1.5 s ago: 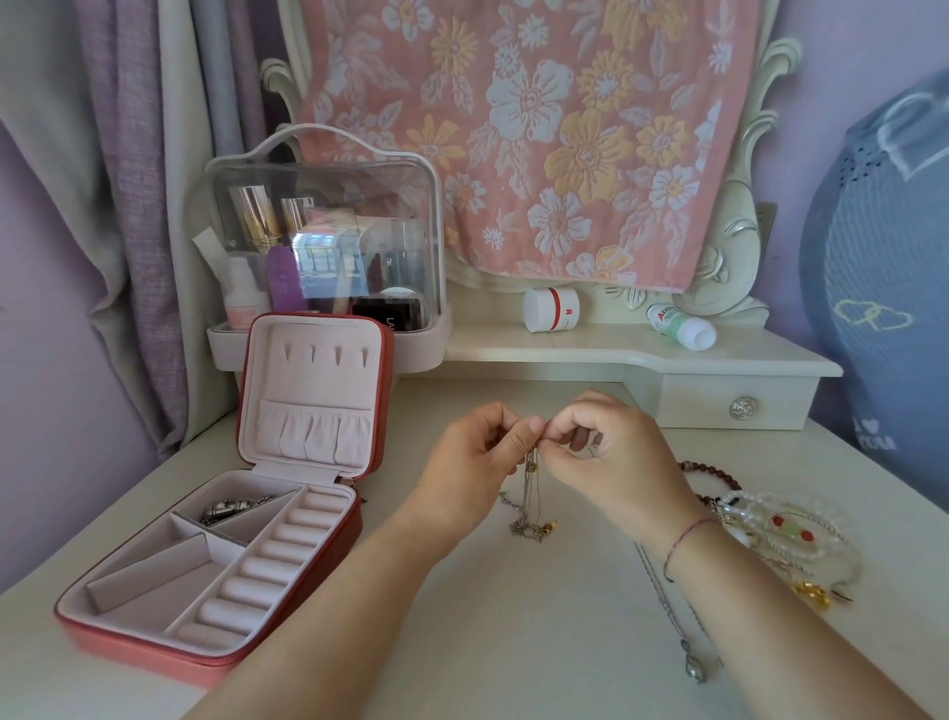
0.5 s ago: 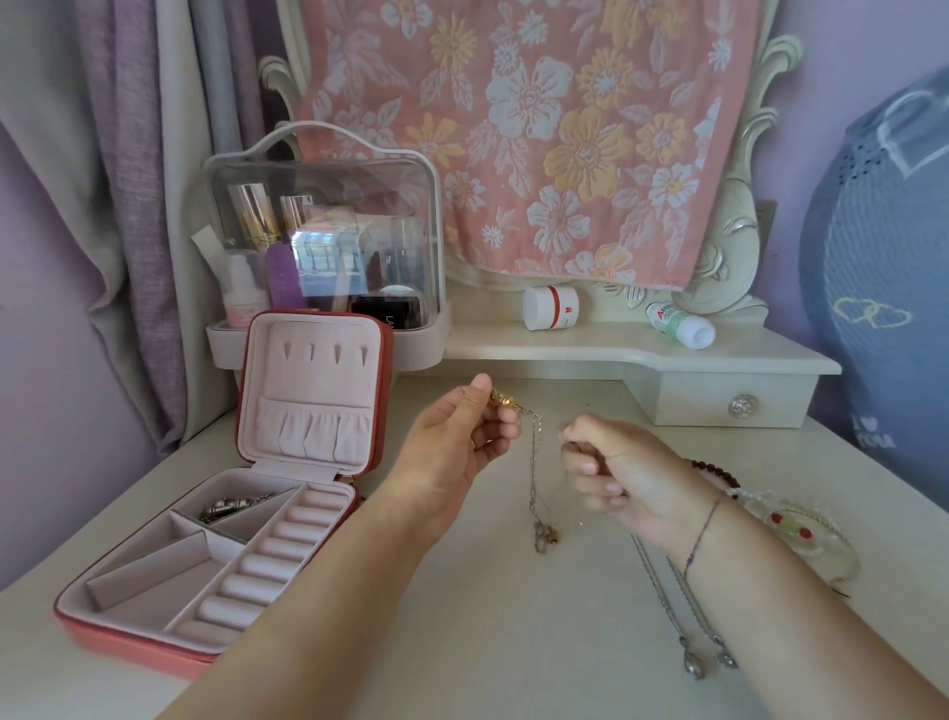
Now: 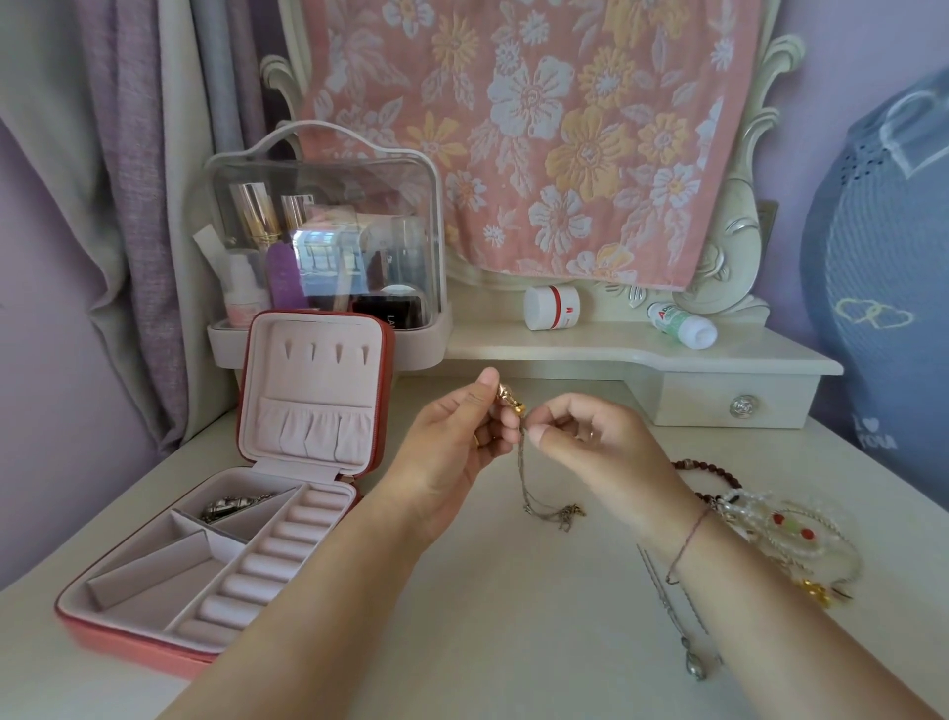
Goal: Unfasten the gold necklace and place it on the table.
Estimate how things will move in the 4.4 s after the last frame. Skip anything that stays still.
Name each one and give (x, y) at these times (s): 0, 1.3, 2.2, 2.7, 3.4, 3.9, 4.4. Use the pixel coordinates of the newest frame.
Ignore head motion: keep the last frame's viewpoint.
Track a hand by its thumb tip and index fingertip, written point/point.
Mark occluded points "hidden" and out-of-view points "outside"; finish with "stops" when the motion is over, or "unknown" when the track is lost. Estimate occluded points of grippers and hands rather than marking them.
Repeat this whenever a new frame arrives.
gold chain necklace with small charms: (522, 460) (509, 454) (536, 473) (539, 467) (536, 463) (539, 470) (530, 474)
left hand: (498, 373)/(513, 410) (480, 366)/(497, 398) (523, 393)/(531, 431) (554, 434)/(556, 435) (532, 413)/(531, 435) (548, 426)/(549, 432) (526, 433)/(528, 432)
right hand: (528, 432)/(525, 432) (538, 409)/(549, 464) (529, 423)/(518, 427) (550, 420)/(544, 415) (553, 415)/(543, 409) (547, 417)/(544, 417) (539, 431)/(536, 430)

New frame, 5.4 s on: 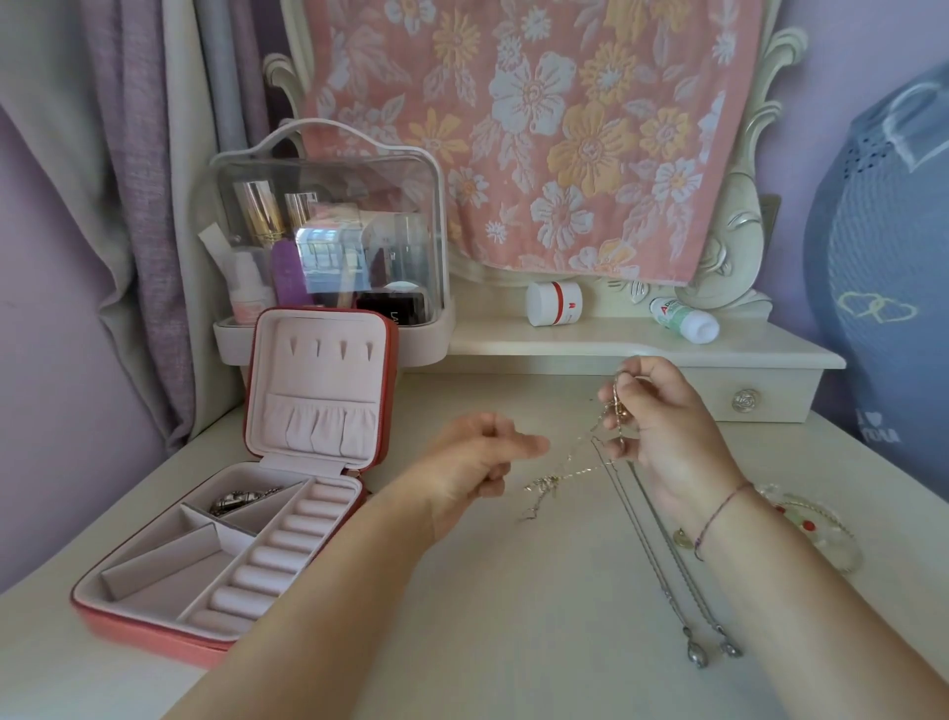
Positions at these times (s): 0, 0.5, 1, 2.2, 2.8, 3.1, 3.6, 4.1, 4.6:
gold chain necklace with small charms: (571, 460) (571, 457) (557, 475) (547, 477) (555, 463) (552, 461) (567, 474) (569, 418) (530, 435)
left hand: (545, 449)/(508, 441) (558, 453)/(557, 465) (541, 439)/(546, 450) (544, 423)/(539, 437) (541, 429)/(542, 427) (504, 411)/(517, 416) (533, 400)/(518, 435) (511, 398)/(513, 391) (430, 362)/(487, 397)
right hand: (617, 377)/(615, 372) (582, 399)/(578, 403) (540, 448)/(542, 443) (537, 447)/(538, 445) (555, 425)/(563, 426) (576, 400)/(578, 404) (607, 368)/(612, 390) (612, 363)/(611, 375) (601, 376)/(609, 396)

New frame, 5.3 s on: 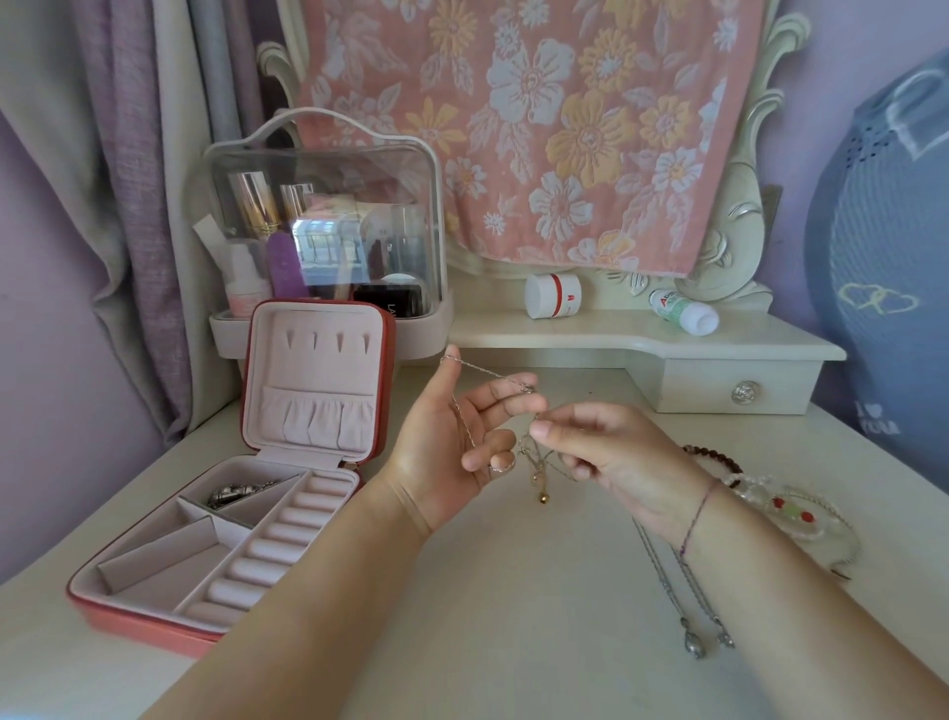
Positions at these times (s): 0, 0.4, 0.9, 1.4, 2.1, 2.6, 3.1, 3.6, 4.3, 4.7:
gold chain necklace with small charms: (534, 453) (545, 452) (554, 463) (545, 462) (565, 460) (537, 450) (519, 445) (550, 445) (540, 454) (548, 470)
left hand: (456, 347)/(537, 385) (464, 353)/(527, 393) (541, 412)/(553, 423) (477, 382)/(474, 398) (568, 442)/(549, 452) (541, 422)/(537, 441) (524, 406)/(517, 433) (544, 417)/(543, 426) (545, 425)/(549, 425) (541, 445)/(538, 452)
right hand: (526, 426)/(529, 431) (548, 415)/(552, 420) (547, 412)/(539, 420) (576, 396)/(568, 405) (591, 371)/(568, 363) (570, 396)/(555, 381) (538, 425)/(538, 428) (559, 411)/(563, 420) (547, 411)/(547, 421) (548, 443)/(563, 460)

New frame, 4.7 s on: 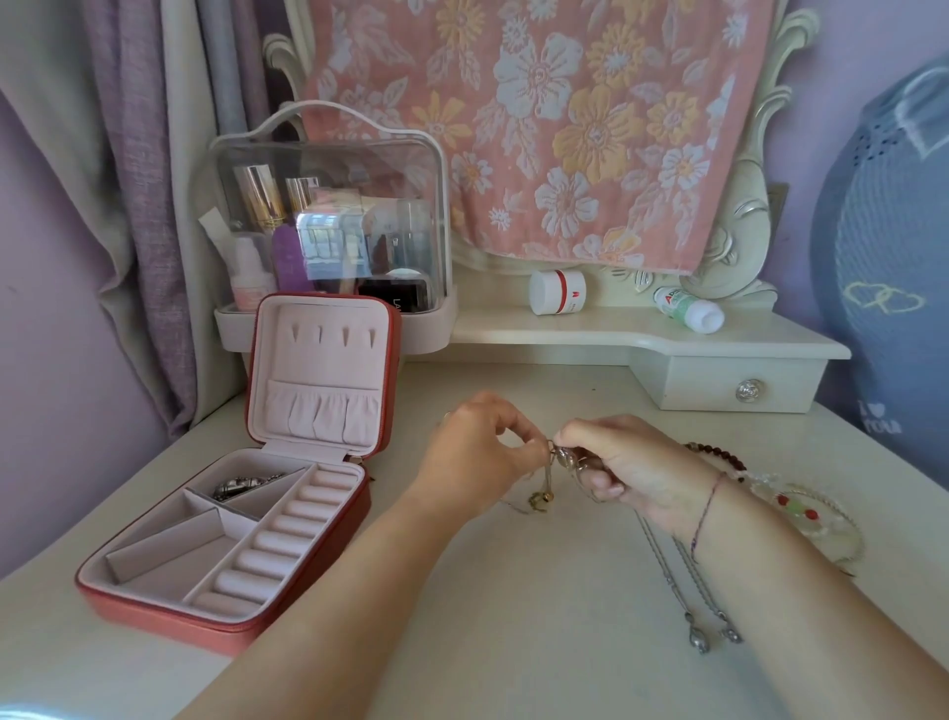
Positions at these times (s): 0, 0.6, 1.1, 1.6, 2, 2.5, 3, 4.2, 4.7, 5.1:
gold chain necklace with small charms: (553, 466) (545, 498) (530, 474) (537, 447) (549, 444) (550, 445) (545, 439) (551, 428) (543, 442) (565, 448)
left hand: (546, 440)/(543, 448) (513, 405)/(517, 407) (516, 385)/(518, 385) (524, 387)/(526, 387) (509, 396)/(506, 395) (530, 427)/(515, 426) (552, 431)/(549, 420) (499, 423)/(485, 412) (507, 386)/(517, 420) (559, 445)/(556, 449)
right hand: (553, 439)/(568, 456) (567, 425)/(578, 432) (533, 462)/(533, 461) (537, 426)/(531, 439) (576, 391)/(580, 403) (584, 378)/(570, 388) (581, 382)/(544, 384) (602, 372)/(596, 390) (584, 381)/(577, 394) (586, 381)/(577, 391)

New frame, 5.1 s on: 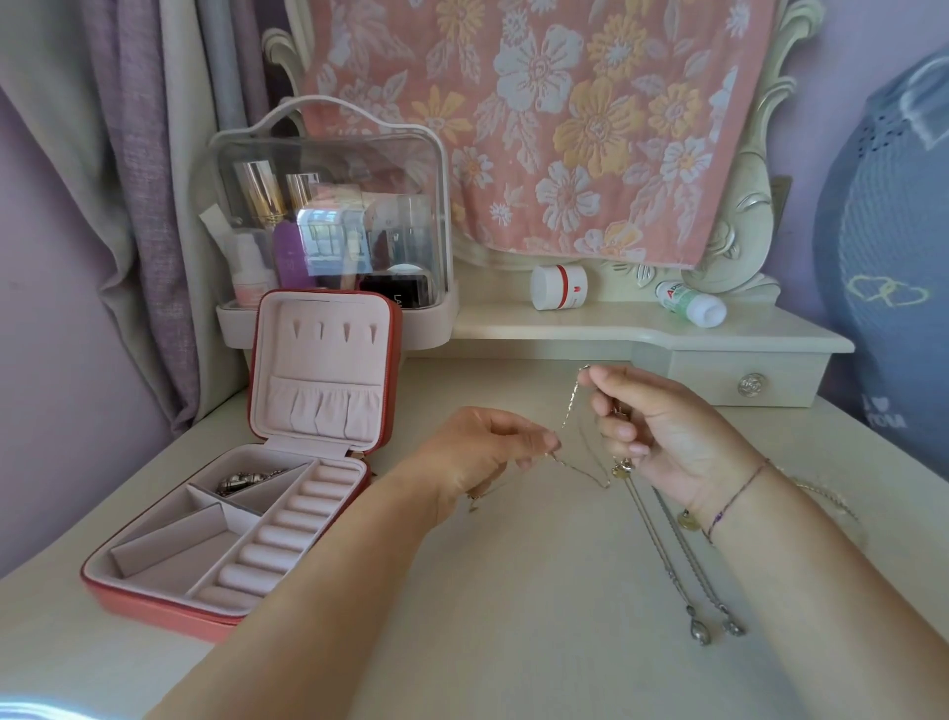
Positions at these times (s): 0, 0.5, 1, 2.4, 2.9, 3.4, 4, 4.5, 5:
gold chain necklace with small charms: (566, 442) (537, 409) (546, 468) (535, 419) (544, 425) (545, 437) (541, 452) (553, 469) (542, 475)
left hand: (560, 439)/(558, 443) (493, 354)/(504, 364) (483, 402)/(485, 400) (452, 442)/(504, 412) (488, 455)/(496, 429) (473, 407)/(479, 395) (477, 439)/(486, 456) (577, 424)/(585, 432) (546, 411)/(553, 418)
right hand: (587, 375)/(578, 385) (550, 484)/(546, 458) (588, 404)/(575, 442) (596, 353)/(562, 387) (587, 360)/(577, 349) (599, 392)/(565, 350) (584, 406)/(539, 357) (586, 398)/(546, 351) (575, 396)/(565, 388)

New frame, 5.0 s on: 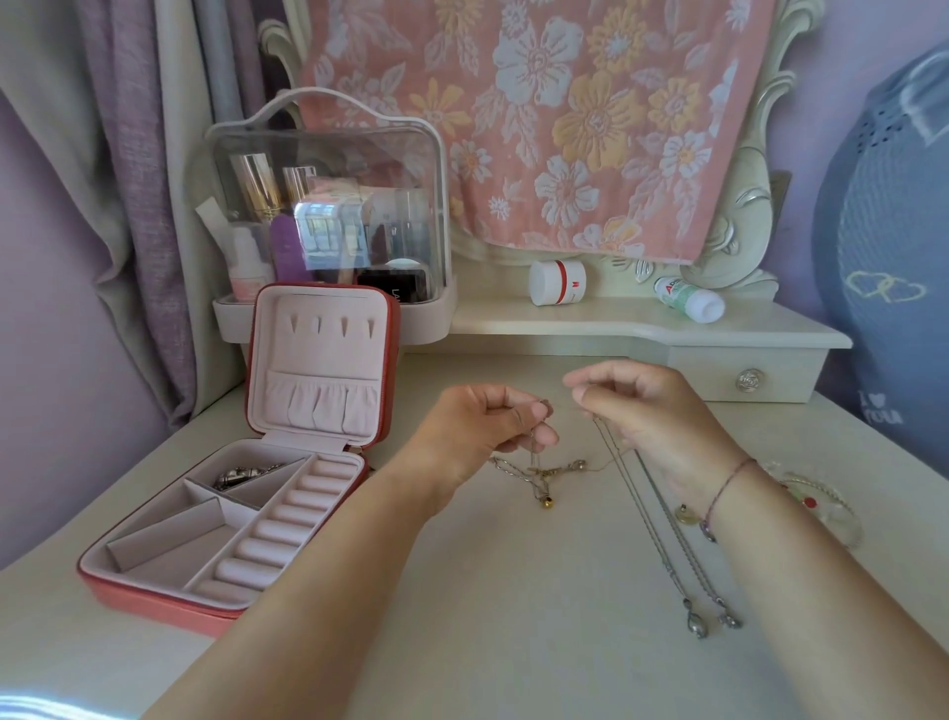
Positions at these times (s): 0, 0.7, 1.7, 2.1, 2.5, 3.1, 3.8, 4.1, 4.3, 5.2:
gold chain necklace with small charms: (540, 469) (537, 463) (548, 456) (521, 444) (523, 421) (502, 496) (567, 446) (545, 449) (568, 427) (567, 456)
left hand: (545, 406)/(552, 413) (536, 386)/(556, 389) (532, 384)/(543, 398) (503, 349)/(490, 381) (508, 348)/(502, 378) (528, 351)/(509, 387) (509, 370)/(508, 390) (497, 381)/(494, 405) (528, 407)/(519, 423) (561, 427)/(571, 423)
right hand: (574, 391)/(563, 383) (536, 430)/(531, 424) (586, 362)/(578, 371) (604, 360)/(579, 331) (613, 402)/(608, 351) (545, 450)/(531, 460) (588, 359)/(557, 370) (594, 358)/(573, 364) (608, 355)/(592, 351) (609, 349)/(604, 350)

